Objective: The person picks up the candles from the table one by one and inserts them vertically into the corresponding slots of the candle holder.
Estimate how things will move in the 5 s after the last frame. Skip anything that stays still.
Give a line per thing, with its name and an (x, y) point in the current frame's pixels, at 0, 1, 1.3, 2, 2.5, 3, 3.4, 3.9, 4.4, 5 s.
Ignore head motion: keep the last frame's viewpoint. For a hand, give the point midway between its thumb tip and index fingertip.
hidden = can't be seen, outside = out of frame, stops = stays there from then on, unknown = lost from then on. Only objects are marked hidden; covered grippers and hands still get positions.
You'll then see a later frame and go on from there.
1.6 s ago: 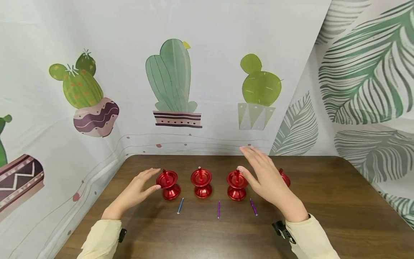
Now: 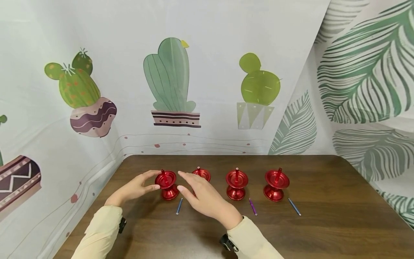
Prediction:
blue candle: (179, 206) hidden hidden hidden hidden hidden (175, 205) (175, 197) (170, 185) (165, 170)
right hand: (178, 182) (175, 201) (176, 203) (178, 208) (181, 203) (182, 204) (183, 206) (181, 201) (177, 191) (168, 177)

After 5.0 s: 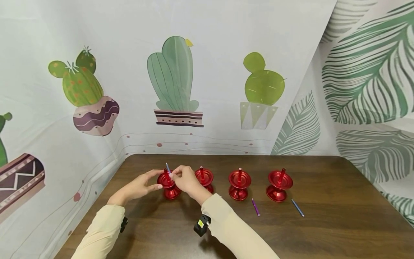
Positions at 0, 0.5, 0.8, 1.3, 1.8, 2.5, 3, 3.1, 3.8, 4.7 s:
blue candle: (168, 169) (166, 160) (165, 160) (162, 164) stops
right hand: (171, 177) (167, 165) (165, 165) (164, 168) (165, 168) (165, 168) (166, 168) (167, 169) (168, 176) (193, 177)

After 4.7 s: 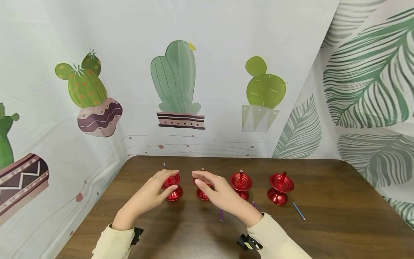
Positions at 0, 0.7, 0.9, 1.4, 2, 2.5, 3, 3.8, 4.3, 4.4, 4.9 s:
purple candle: (221, 214) (221, 214) (221, 214) (221, 214) (221, 214) (221, 214) (217, 212) (212, 208) (209, 193) (209, 188) (209, 172)
left hand: (178, 180) (195, 178) (199, 179) (202, 179) stops
right hand: (194, 178) (214, 190) (215, 194) (216, 198) (217, 206) (220, 214) (219, 212) (219, 211) (215, 197) (214, 194) (212, 178)

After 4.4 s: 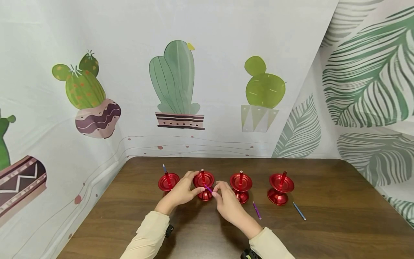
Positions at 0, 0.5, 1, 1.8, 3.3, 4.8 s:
purple candle: (209, 189) (208, 173) (204, 163) stops
left hand: (202, 181) (202, 181) (202, 181) (202, 181) (202, 181) (219, 179)
right hand: (214, 194) (211, 179) (205, 168) (203, 166) (204, 167) (248, 174)

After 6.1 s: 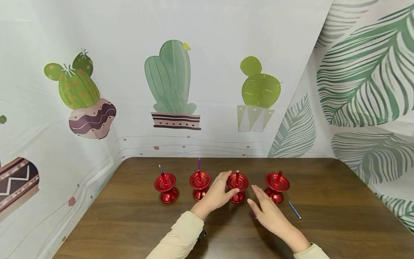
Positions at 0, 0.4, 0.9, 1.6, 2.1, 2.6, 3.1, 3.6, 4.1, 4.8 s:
purple candle: (256, 217) (256, 217) (256, 217) (249, 206) (248, 209) (249, 194) (251, 182) (246, 170) (240, 162) (237, 164)
right hand: (251, 194) (252, 197) (252, 210) (253, 211) (258, 213) (254, 199) (254, 187) (247, 174) (241, 166) (238, 167)

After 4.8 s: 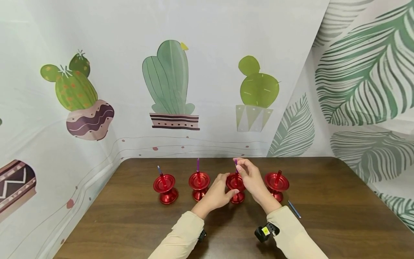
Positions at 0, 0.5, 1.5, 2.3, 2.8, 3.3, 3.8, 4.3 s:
left hand: (234, 183) (234, 183) (234, 183) (234, 182) (234, 185) (248, 187) (263, 183) (272, 180)
right hand: (237, 167) (236, 168) (235, 168) (243, 172) (247, 178) (258, 180) (282, 179) (297, 180)

